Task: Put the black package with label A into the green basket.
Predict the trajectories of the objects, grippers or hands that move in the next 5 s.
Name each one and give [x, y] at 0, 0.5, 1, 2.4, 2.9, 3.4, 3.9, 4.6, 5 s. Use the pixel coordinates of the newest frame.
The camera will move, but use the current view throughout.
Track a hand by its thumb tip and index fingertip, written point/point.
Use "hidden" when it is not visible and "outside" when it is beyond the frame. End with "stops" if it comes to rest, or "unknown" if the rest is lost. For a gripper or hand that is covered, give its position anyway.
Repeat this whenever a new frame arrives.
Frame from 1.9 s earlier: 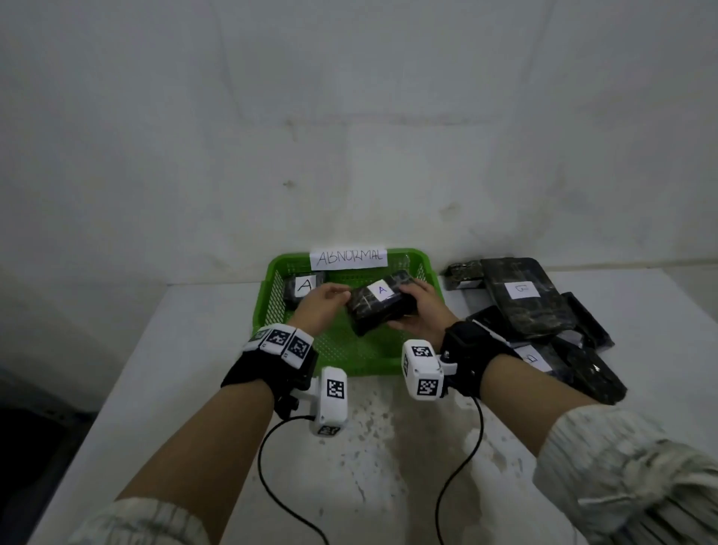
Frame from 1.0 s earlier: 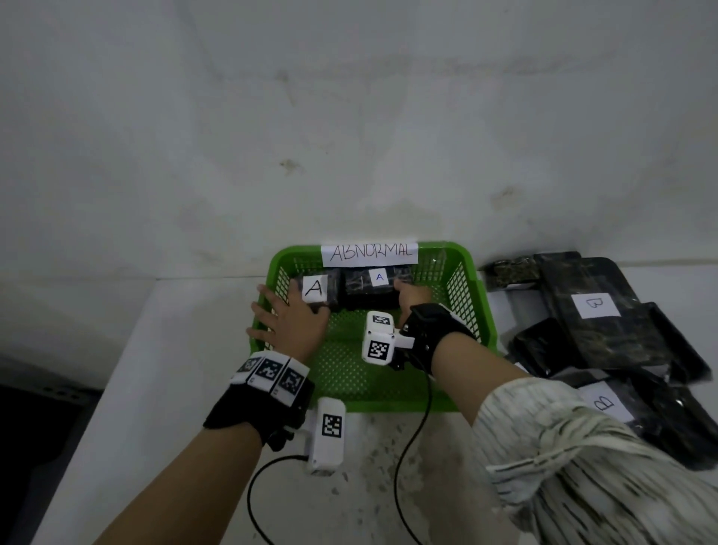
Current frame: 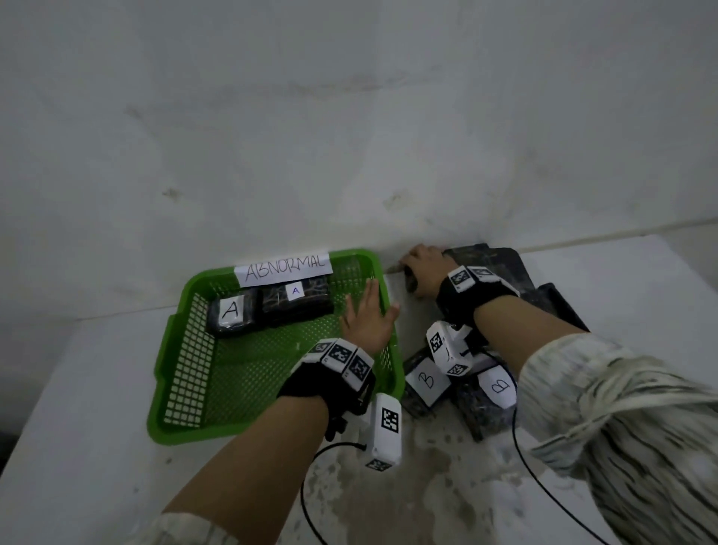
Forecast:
brownish black package with A label: [417, 275] [413, 259] [414, 312] [385, 436] [391, 428] [386, 391] [378, 378] [373, 420] [372, 395]
left hand: [399, 301]/[375, 278] [401, 303]/[375, 279] [371, 321]/[372, 304] [363, 429]/[358, 422] [365, 414]/[363, 421] [355, 378]/[355, 388] [343, 378]/[346, 360] [375, 405]/[379, 375] [362, 392]/[357, 360]
right hand: [416, 286]/[404, 259] [414, 264]/[416, 244] [412, 291]/[420, 285] [395, 441]/[386, 414] [388, 408]/[387, 393] [379, 386]/[379, 366] [403, 353]/[386, 346] [380, 390]/[369, 372] [377, 400]/[375, 358]

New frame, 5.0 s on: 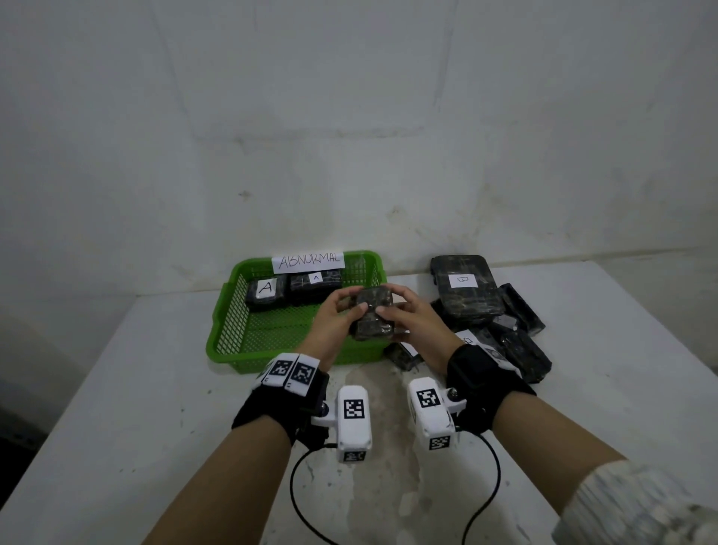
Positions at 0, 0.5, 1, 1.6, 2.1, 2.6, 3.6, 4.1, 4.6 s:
brownish black package with A label: [372, 311] [373, 306] [371, 303] [373, 302] [377, 308] [354, 311] [374, 312] [369, 312] [379, 314]
left hand: [366, 307]/[364, 291] [367, 310]/[363, 289] [354, 286]/[371, 286] [368, 302]/[374, 293] [368, 297]/[378, 304] [340, 301]/[352, 322] [368, 298]/[368, 297] [360, 298]/[358, 297] [361, 307]/[355, 307]
right hand: [376, 309]/[376, 287] [374, 317]/[377, 279] [376, 300]/[372, 285] [369, 310]/[373, 292] [386, 281]/[391, 292] [361, 315]/[359, 288] [381, 300]/[378, 297] [373, 301]/[370, 301] [391, 292]/[390, 315]

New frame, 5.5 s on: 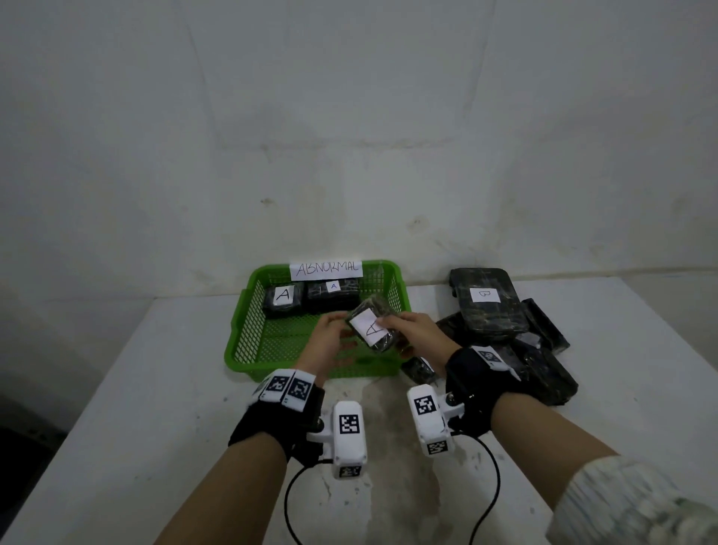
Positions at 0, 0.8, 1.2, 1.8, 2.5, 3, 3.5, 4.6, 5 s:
brownish black package with A label: [374, 324] [375, 285] [375, 286] stops
small black package with large A label: hidden [461, 275] [461, 275] [461, 275] [461, 275] [456, 287] [451, 262] [444, 289] [431, 298]
left hand: [345, 319]/[351, 315] [289, 292]/[275, 277] [280, 303]/[242, 287] [288, 301]/[244, 284] [423, 284]/[398, 274] [401, 295]/[390, 272] [413, 291]/[390, 271] [462, 293]/[434, 267] [418, 275]/[419, 279]
right hand: [376, 320]/[380, 329] [370, 287]/[368, 302] unknown

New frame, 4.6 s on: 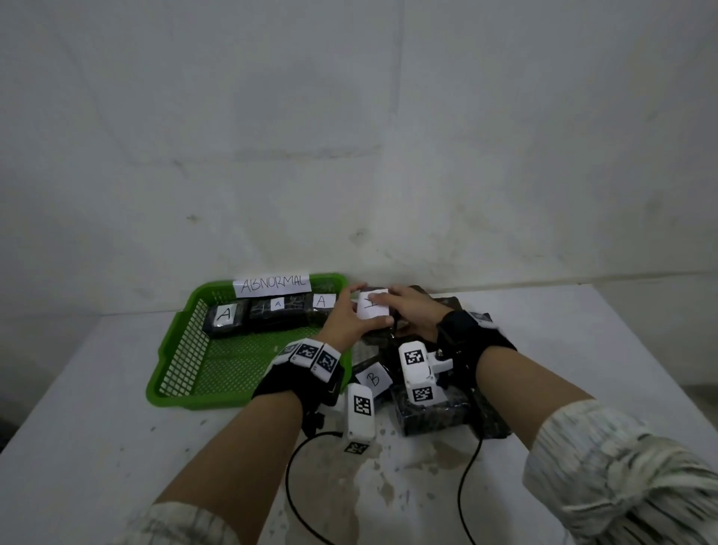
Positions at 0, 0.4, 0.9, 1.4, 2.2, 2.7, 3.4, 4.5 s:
small black package with large A label: [377, 311] [358, 323] [339, 332] [328, 364] [333, 395] [330, 392] [333, 381] [344, 390]
left hand: [390, 318]/[366, 287] [341, 299]/[346, 303] [326, 331]/[329, 315] [316, 368]/[314, 350] [325, 388]/[323, 364] [318, 383]/[318, 364] [322, 386]/[312, 356] [335, 382]/[330, 360]
right hand: [371, 292]/[367, 301] [350, 304]/[351, 307] [329, 335]/[336, 320] [323, 375]/[325, 352] [333, 380]/[331, 375] [327, 381]/[325, 376] [325, 400]/[327, 374] [344, 371]/[328, 376]

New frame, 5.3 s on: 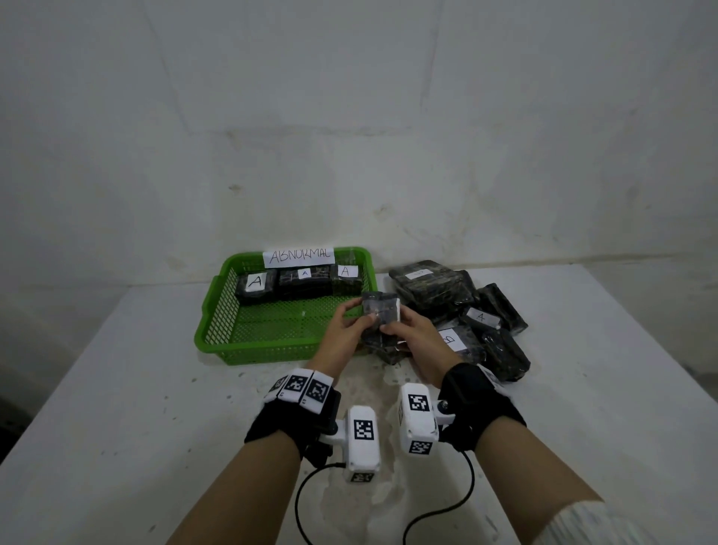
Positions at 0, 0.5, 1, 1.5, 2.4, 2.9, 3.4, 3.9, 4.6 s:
small black package with large A label: [381, 318] [381, 317] [372, 322] [379, 328] [375, 316] [377, 313] [393, 321] [385, 321] [341, 308]
left hand: [374, 316]/[366, 300] [364, 319]/[366, 312] [369, 321]/[356, 308] [379, 327]/[367, 309] [361, 296]/[372, 304] [366, 310]/[359, 308] [373, 318]/[381, 313] [388, 317]/[386, 309] [324, 306]/[321, 294]
right hand: [379, 327]/[374, 308] [397, 314]/[397, 300] [394, 304]/[395, 293] [383, 307]/[377, 304] [381, 312]/[377, 307] [400, 296]/[401, 302] [404, 306]/[391, 323] [390, 319]/[377, 325] [360, 313]/[354, 308]

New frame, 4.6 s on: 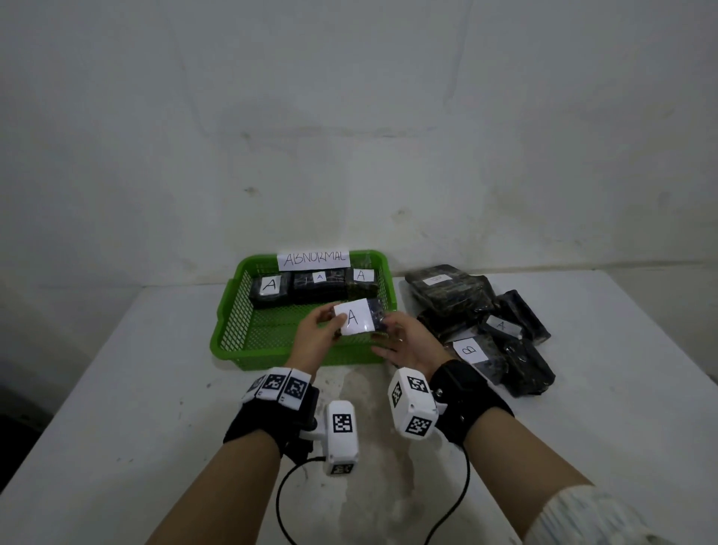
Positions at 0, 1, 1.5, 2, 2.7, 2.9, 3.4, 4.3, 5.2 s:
small black package with large A label: [360, 317] [267, 310] stops
black package with narrow A label: [504, 329] [504, 329] [504, 329] [504, 329] [508, 331] [501, 327] [501, 322] [415, 351] [401, 338]
left hand: [343, 315]/[338, 302] [228, 306]/[225, 298] [239, 312]/[219, 296] [365, 313]/[348, 296] [401, 339]/[385, 310] [400, 340]/[386, 309] [402, 340]/[386, 308] [404, 334]/[399, 323] [396, 348]/[382, 322]
right hand: [379, 323]/[373, 318] [279, 306]/[279, 312] [291, 297]/[299, 304] [380, 283]/[385, 279] [469, 324]/[492, 313] [484, 322]/[498, 318] [480, 325]/[488, 314] [422, 326]/[406, 332] [398, 361]/[390, 334]

